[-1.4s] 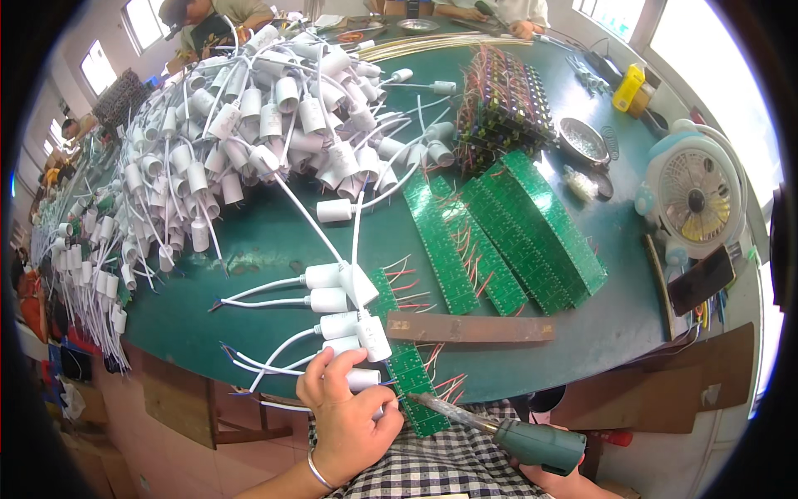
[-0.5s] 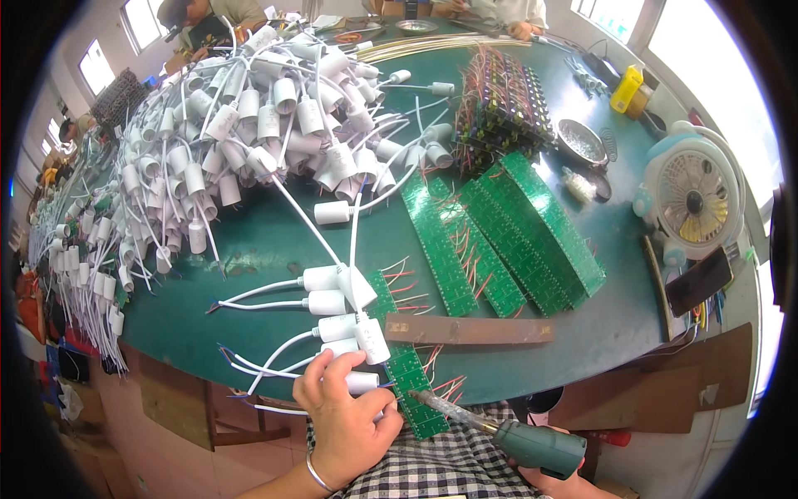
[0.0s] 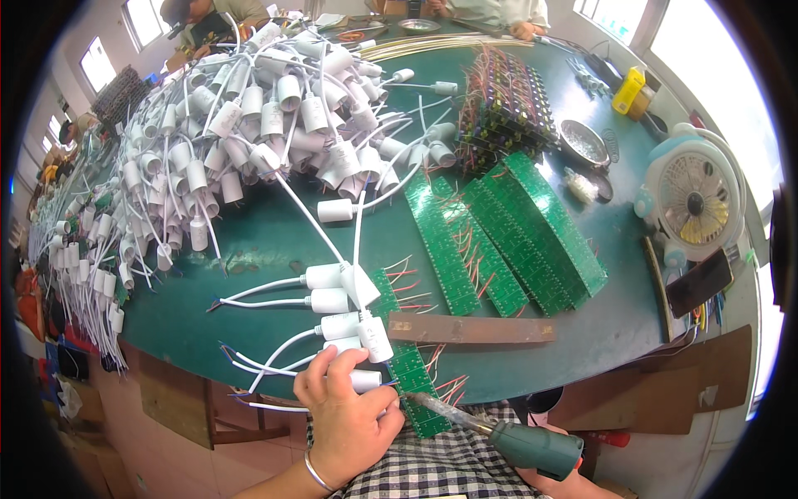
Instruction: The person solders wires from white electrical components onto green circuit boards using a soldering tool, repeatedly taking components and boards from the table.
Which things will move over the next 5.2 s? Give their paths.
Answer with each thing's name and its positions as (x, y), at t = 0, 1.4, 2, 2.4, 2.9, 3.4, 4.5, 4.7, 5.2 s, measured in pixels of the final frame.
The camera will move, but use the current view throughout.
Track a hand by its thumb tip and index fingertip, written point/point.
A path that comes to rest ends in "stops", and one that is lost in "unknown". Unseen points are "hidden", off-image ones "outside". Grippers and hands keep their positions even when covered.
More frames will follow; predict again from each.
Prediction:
green soldering gun: (527, 445) (571, 353) (573, 367) (578, 394) (562, 434) (586, 414) (527, 457) (563, 448) (472, 379)
white lamp socket with cable: (359, 409) (367, 410) (367, 410) (367, 410) (367, 410) (391, 384) (403, 376) stops
white lamp socket with cable: hidden hidden (227, 207) (356, 436) (382, 447) (364, 423) (380, 419) stops
left hand: (389, 407)/(388, 406) (218, 236)/(229, 213) (214, 221)/(194, 193) (360, 437)/(359, 432) (396, 449)/(398, 443) (373, 420)/(370, 415) (393, 419)/(389, 416) (394, 419)/(390, 415) (397, 417)/(392, 410)
right hand: (505, 461)/(511, 431) (553, 403)/(549, 394) (556, 407)/(547, 393) (563, 425)/(560, 390) (540, 461)/(534, 431) (566, 439)/(569, 408) (516, 471)/(515, 454) (518, 474)/(521, 449) (452, 434)/(447, 355)

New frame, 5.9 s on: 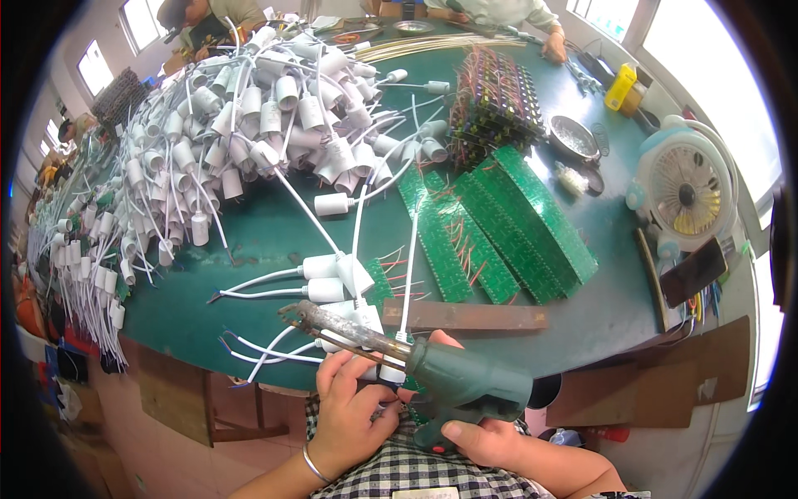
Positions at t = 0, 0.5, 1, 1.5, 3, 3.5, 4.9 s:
green soldering gun: (456, 377) (553, 435) (529, 450) (536, 455) (573, 408) (558, 424) (564, 456)
white lamp socket with cable: (378, 412) (383, 413) (384, 413) (384, 413) (430, 382) stops
white lamp socket with cable: hidden hidden hidden hidden (148, 258) (346, 432) (383, 423)
left hand: (391, 407)/(389, 397) (395, 411)/(389, 409) (394, 411)/(389, 408) (395, 410)/(389, 408) (150, 263)/(145, 260) (361, 436)/(355, 424) (396, 422)/(395, 413)
right hand: (440, 427)/(446, 335) (532, 451)/(531, 422) (509, 467)/(515, 442) (513, 468)/(520, 444) (541, 430)/(535, 407) (544, 446)/(529, 422) (545, 474)/(537, 458)

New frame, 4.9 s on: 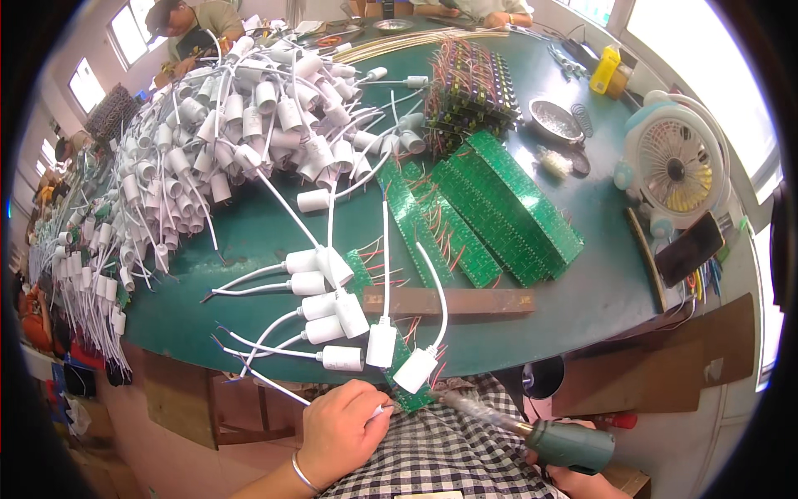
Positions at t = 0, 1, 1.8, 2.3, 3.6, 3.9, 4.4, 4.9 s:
green soldering gun: (561, 444) (531, 445) (545, 448) (549, 442) (541, 445) (543, 444) (544, 443) (455, 385)
right hand: (542, 463)/(534, 448) (518, 463)/(521, 443) (516, 460)/(523, 437) (517, 452)/(527, 425) (523, 467)/(528, 441) (523, 464)/(527, 441) (530, 457)/(532, 438) (456, 422)/(433, 359)

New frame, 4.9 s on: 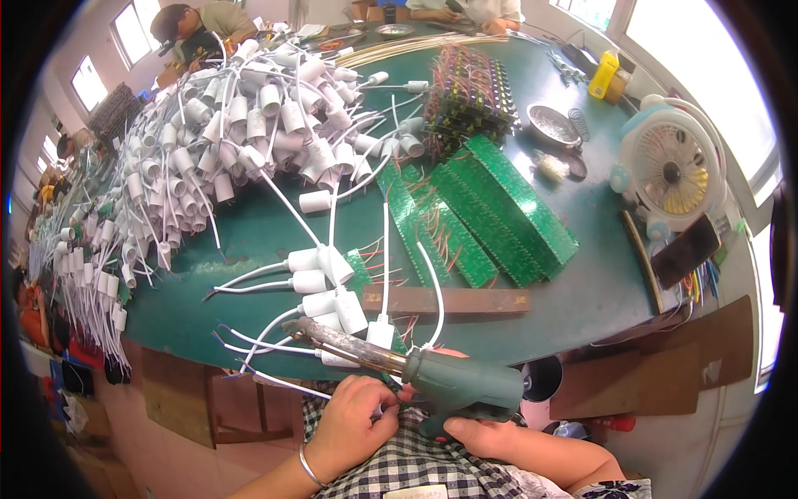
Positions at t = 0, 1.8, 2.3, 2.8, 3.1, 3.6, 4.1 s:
green soldering gun: (451, 382) (526, 443) (568, 425) (586, 388) (548, 288) (552, 283) (570, 280)
green circuit board strip: (394, 342) (394, 342) (394, 342) (394, 342) (393, 353) (343, 432) (89, 400)
white lamp socket with cable: (380, 336) (380, 336) (380, 336) (380, 336) (380, 336) (341, 382) hidden
white lamp socket with cable: (410, 367) (410, 367) (410, 367) (410, 367) (410, 367) (357, 418) hidden
white lamp socket with cable: (377, 412) hidden (381, 415) (381, 414) (368, 412) (291, 456) (97, 461)
right hand: (453, 418)/(430, 357) (511, 458)/(513, 445) (552, 451)/(533, 427) (579, 418)/(556, 390) (555, 320)/(530, 280) (558, 312)/(526, 267) (575, 305)/(547, 264)

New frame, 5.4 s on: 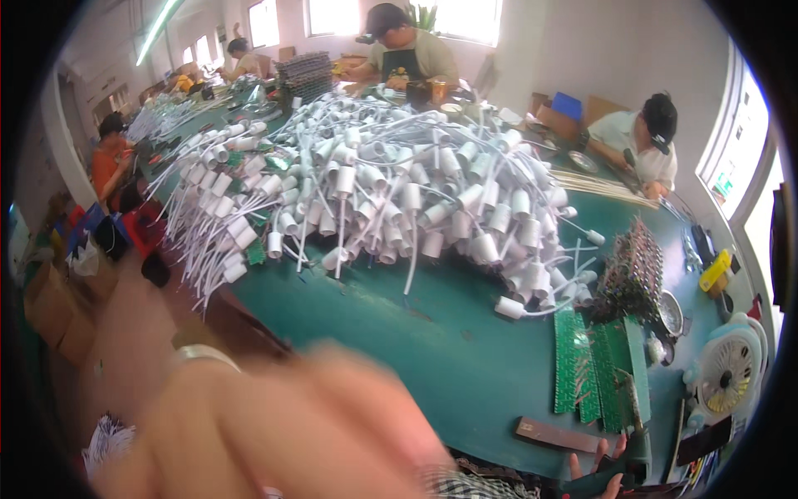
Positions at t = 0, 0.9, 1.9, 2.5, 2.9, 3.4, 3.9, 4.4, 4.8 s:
green soldering gun: (636, 459) (638, 497) (647, 489) (650, 486) (648, 482) (648, 468) (659, 463) (655, 451) (653, 452)
green circuit board strip: (565, 362) (566, 368) (511, 409) stops
flat rusty metal bar: (562, 437) (562, 437) (576, 443) (587, 424) (574, 432) (569, 453) (559, 446) stops
heap of white lamp sockets: (430, 187) (430, 187) (430, 187) (430, 187) (430, 187) (430, 187) (430, 187) (440, 193) (455, 197)
left hand: outside/(338, 488) (558, 362)/(578, 366) (552, 446)/(554, 440) (557, 427)/(573, 410) (544, 439)/(564, 420) (540, 460)/(557, 438) (332, 247)/(320, 230) (321, 162)/(324, 159) (347, 163)/(356, 178)
right hand: (624, 473)/(616, 445) outside/(636, 477) outside/(643, 470) outside/(648, 470) (635, 494)/(642, 465) (640, 478)/(641, 446) (648, 470)/(647, 439) (640, 476)/(641, 447) (640, 478)/(638, 452)

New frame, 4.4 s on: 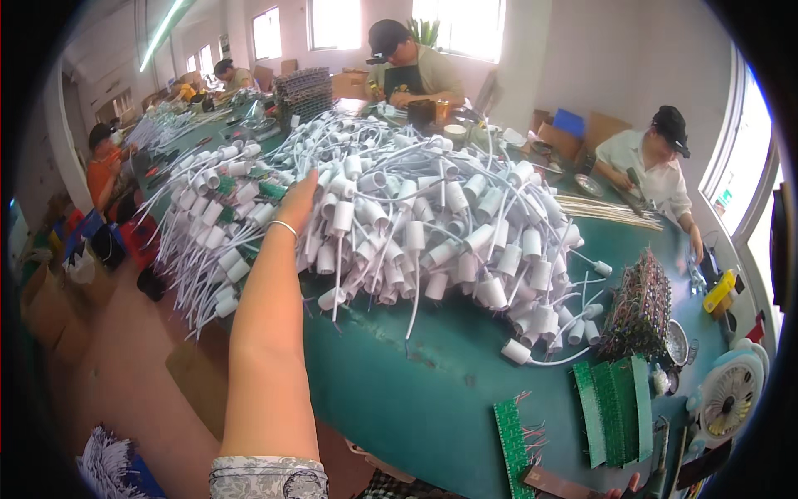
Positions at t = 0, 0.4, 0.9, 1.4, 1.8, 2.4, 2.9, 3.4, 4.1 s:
green soldering gun: (653, 480) (651, 480) (648, 481) (645, 490) (643, 492) (641, 494) (643, 495) (647, 492) (650, 490)
heap of white lamp sockets: (436, 218) (452, 223) (469, 235) (453, 249) (471, 251) stops
white lamp socket with cable: hidden hidden hidden hidden (288, 247) (283, 262) (434, 186) hidden hidden
white lamp socket with cable: hidden hidden hidden hidden hidden (304, 245) (304, 245) (311, 241) (478, 244)
left hand: (310, 185)/(314, 180) (338, 186)/(347, 201) (372, 216)/(375, 232) (382, 268)/(380, 248) (310, 251)/(279, 240) (281, 275)/(273, 255) (412, 201)/(403, 151) (322, 244)/(304, 233) (441, 254)/(439, 200)

